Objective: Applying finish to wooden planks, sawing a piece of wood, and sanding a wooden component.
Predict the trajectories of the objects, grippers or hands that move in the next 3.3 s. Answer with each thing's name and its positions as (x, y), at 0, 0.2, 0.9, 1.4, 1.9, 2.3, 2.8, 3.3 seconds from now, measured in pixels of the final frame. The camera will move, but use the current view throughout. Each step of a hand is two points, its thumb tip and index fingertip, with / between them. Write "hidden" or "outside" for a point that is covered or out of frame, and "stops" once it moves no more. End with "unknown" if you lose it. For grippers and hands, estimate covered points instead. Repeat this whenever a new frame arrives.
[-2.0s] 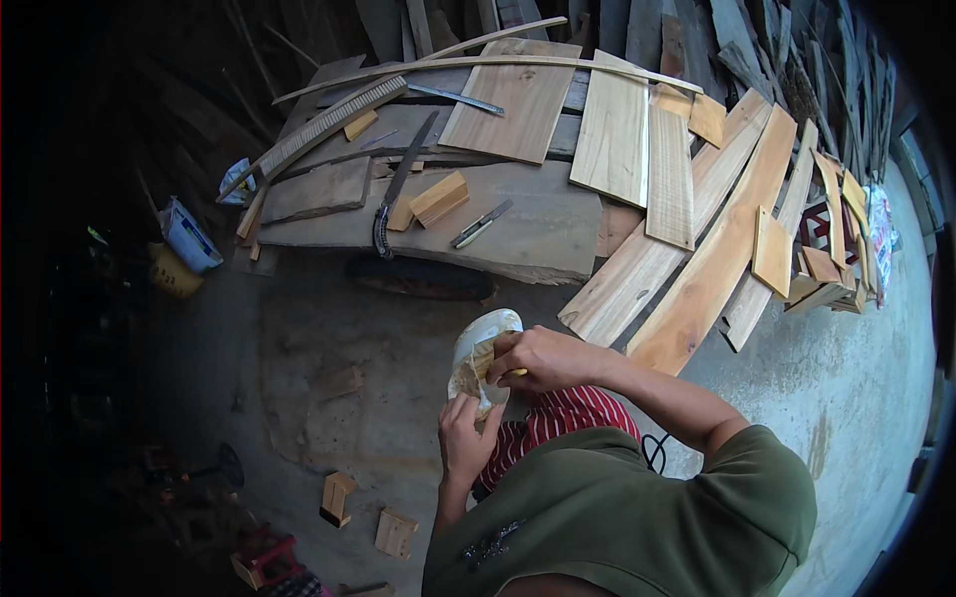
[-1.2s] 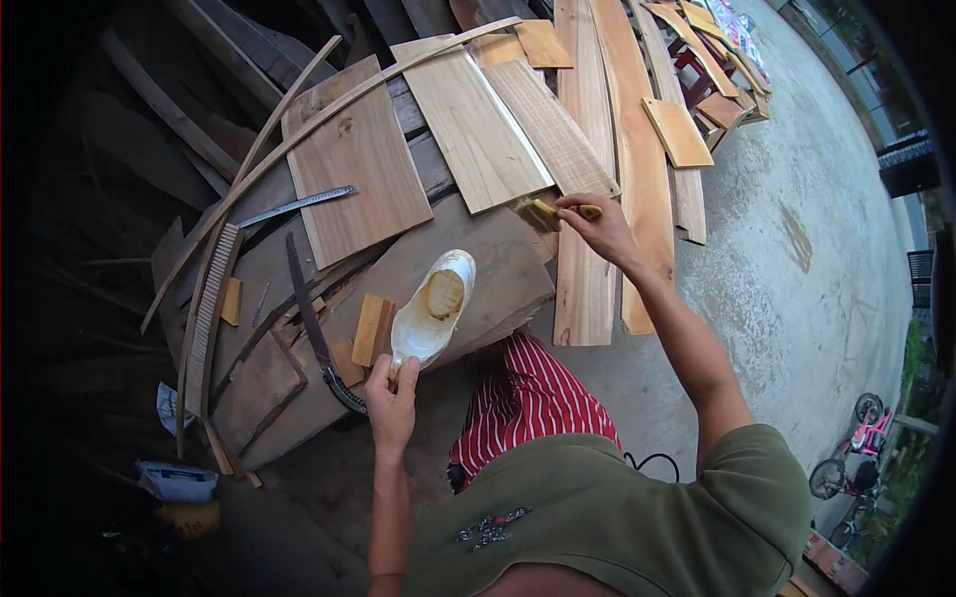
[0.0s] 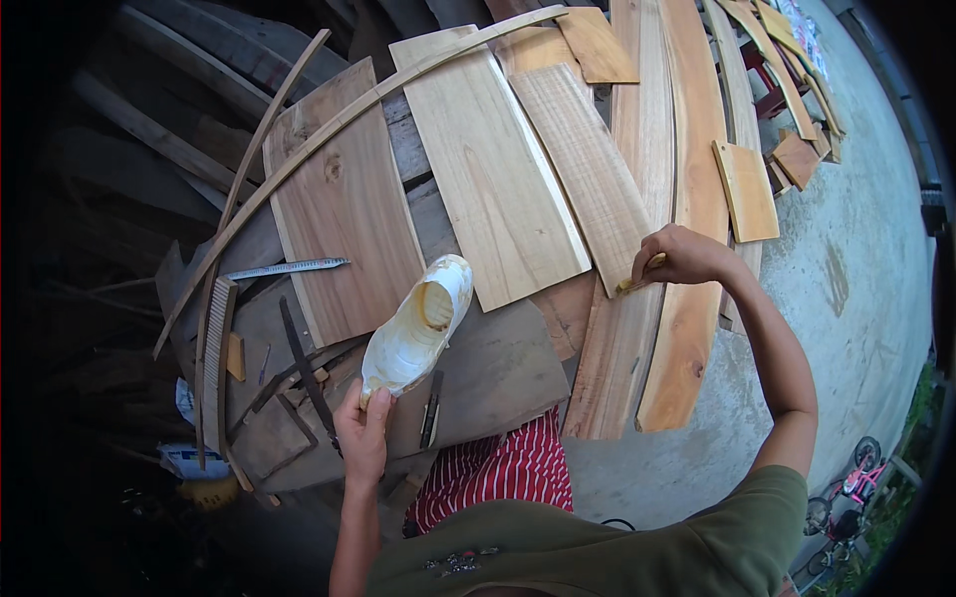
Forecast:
white cut plastic jug of finish: (417, 328) (392, 349) (376, 315) (359, 320) (308, 374) (303, 404) (295, 416) (292, 414)
yellow-handled paintbrush: (639, 273) (548, 243) (533, 211) (476, 92) (366, 196) (353, 231) (282, 224) (280, 196)
left hand: (380, 388)/(388, 389) (362, 409)/(371, 411) (349, 373)/(358, 372) (344, 381)/(353, 385) (303, 429)/(311, 418) (305, 455)/(310, 441) (299, 472)/(308, 460) (294, 472)/(304, 462)
right hand: (651, 280)/(640, 277) (558, 234)/(547, 231) (542, 204)/(530, 203) (482, 104)/(476, 101) (364, 177)/(360, 176) (369, 241)/(360, 242) (293, 236)/(285, 237) (279, 196)/(276, 193)

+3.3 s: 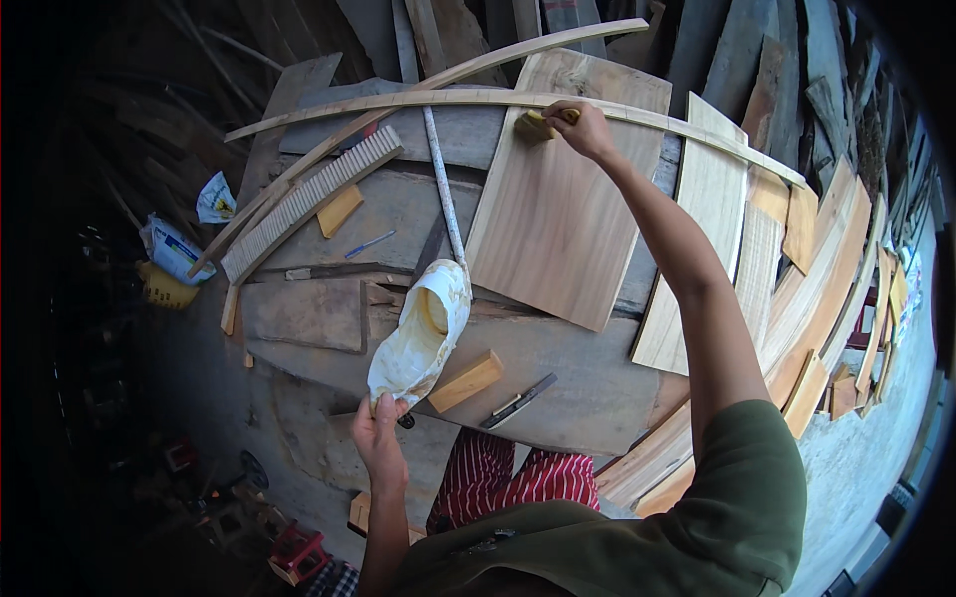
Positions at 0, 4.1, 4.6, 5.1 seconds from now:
white cut plastic jug of finish: (420, 334) (663, 424) stops
yellow-handled paintbrush: (545, 124) (696, 402) stops
black-handled pruning saw: (435, 239) (435, 239) (400, 332) (405, 319)
right hand: (546, 124)/(541, 117) (426, 447)/(427, 436) (414, 396)/(414, 381) (415, 384)/(417, 365)

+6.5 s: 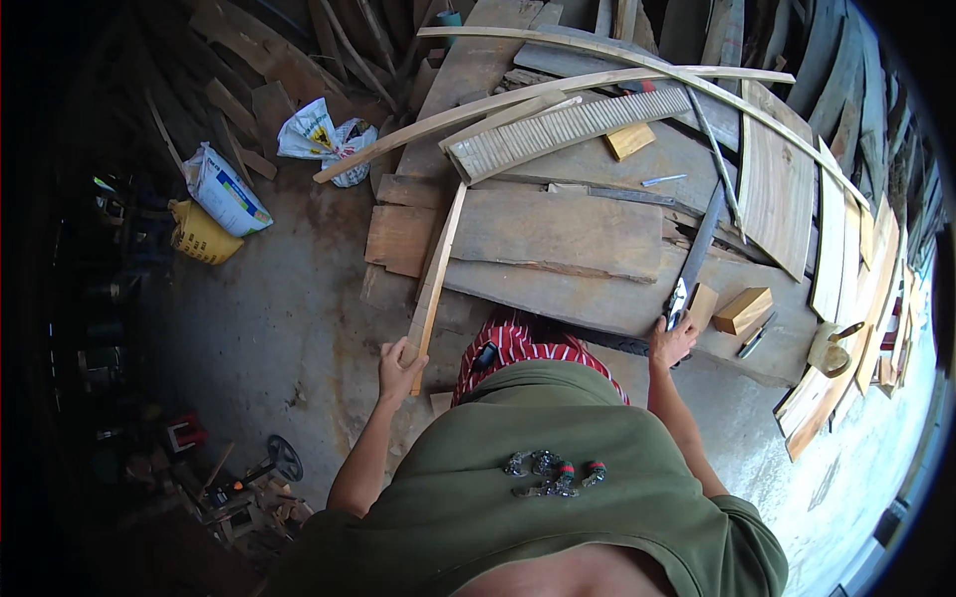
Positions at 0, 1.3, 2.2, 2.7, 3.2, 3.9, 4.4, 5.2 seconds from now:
black-handled pruning saw: (693, 261) (652, 267) (615, 294) (620, 303) (619, 298) (613, 300) (612, 303) (617, 268)
tapered wooden wedge with marked lines: (433, 284) (609, 234) (636, 236) (649, 236) (648, 239) (647, 247) stops
left hand: (425, 353)/(405, 337) (553, 257)/(558, 223) (578, 255)/(582, 224) (597, 232)/(592, 221) (600, 219)/(594, 213) (601, 221)/(598, 220) stops
right hand: (662, 320)/(686, 310) (626, 370)/(628, 375) (595, 369)/(612, 355) (592, 373)/(608, 358) (587, 375)/(600, 361) (576, 383)/(588, 372) (575, 389)/(585, 380) (586, 354)/(595, 345)

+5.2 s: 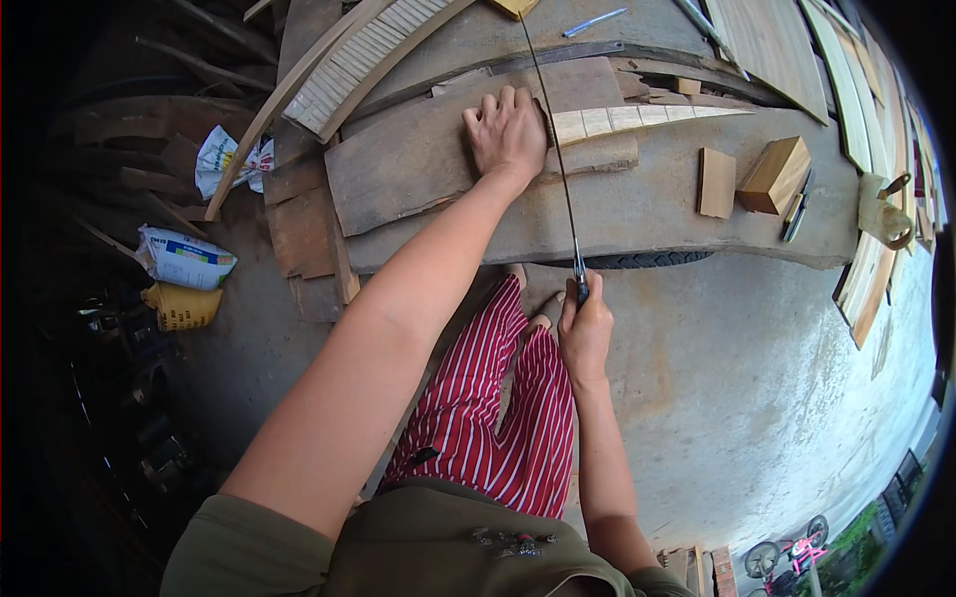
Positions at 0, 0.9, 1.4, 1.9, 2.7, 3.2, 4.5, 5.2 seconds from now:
black-handled pruning saw: (562, 164) (558, 141) (560, 145) (560, 139) (577, 219) (578, 221) (562, 133) (574, 208)
right hand: (572, 296)/(580, 280) (574, 278)/(579, 266) (574, 282)/(581, 269) (574, 273)/(581, 258) (576, 352)/(584, 336) (575, 348)/(582, 337) (574, 269)/(580, 264) (574, 335)/(579, 333)

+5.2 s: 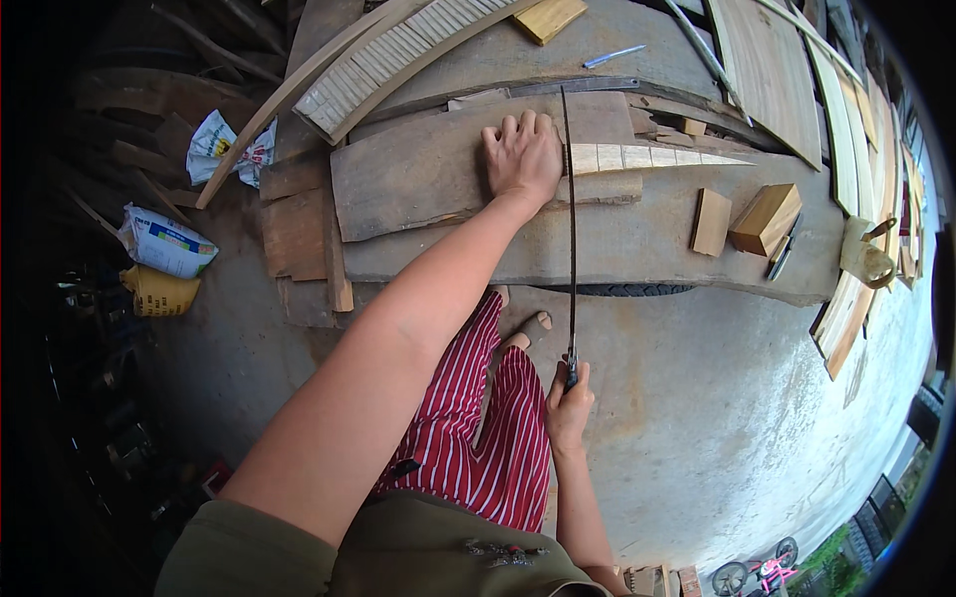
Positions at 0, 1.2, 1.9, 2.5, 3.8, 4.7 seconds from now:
black-handled pruning saw: (574, 236) (576, 237) (574, 167) (572, 166) (579, 262) (629, 238)
tapered wooden wedge with marked lines: (618, 157) (621, 154) (620, 154) (621, 154) (620, 156) (568, 144)
left hand: (548, 131)/(542, 133) (549, 129)/(542, 130) (550, 129)/(543, 128) (549, 129)/(543, 128) (550, 131)/(544, 132) (500, 123)/(488, 126)
right hand: (564, 358)/(568, 356) (564, 357)/(570, 350) (568, 296)/(575, 291) (569, 299)/(574, 299) (564, 390)/(573, 373) (597, 359)/(593, 354)

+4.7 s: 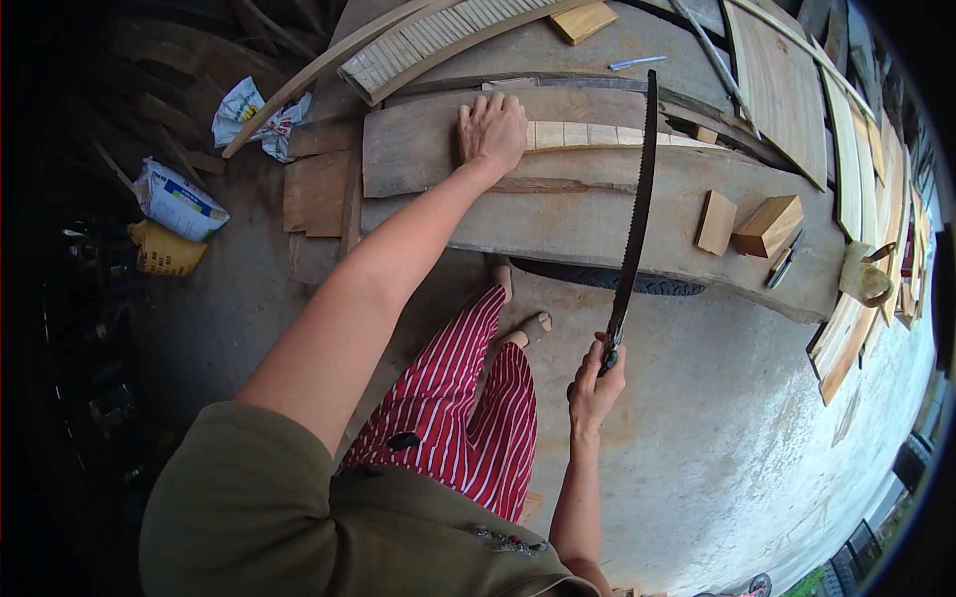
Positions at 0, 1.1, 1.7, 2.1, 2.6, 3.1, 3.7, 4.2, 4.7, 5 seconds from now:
black-handled pruning saw: (638, 227) (565, 187) (561, 151) (562, 196) (563, 195) (566, 202) (562, 152) (615, 199) (587, 221) (583, 155)
left hand: (528, 110)/(516, 112) (543, 112)/(537, 116) (541, 112)/(536, 115) (541, 112)/(537, 115) (542, 113)/(537, 115) (543, 111)/(538, 115) (544, 112)/(539, 114) (571, 109)/(560, 114) (560, 114)/(559, 114) (558, 114)/(557, 114)
right hand: (598, 340)/(595, 337) (553, 311)/(559, 307) (551, 291)/(559, 280) (550, 328)/(560, 310) (549, 327)/(559, 313) (552, 333)/(560, 324) (552, 287)/(560, 279) (592, 316)/(593, 318) (577, 342)/(584, 342) (580, 278)/(586, 277)

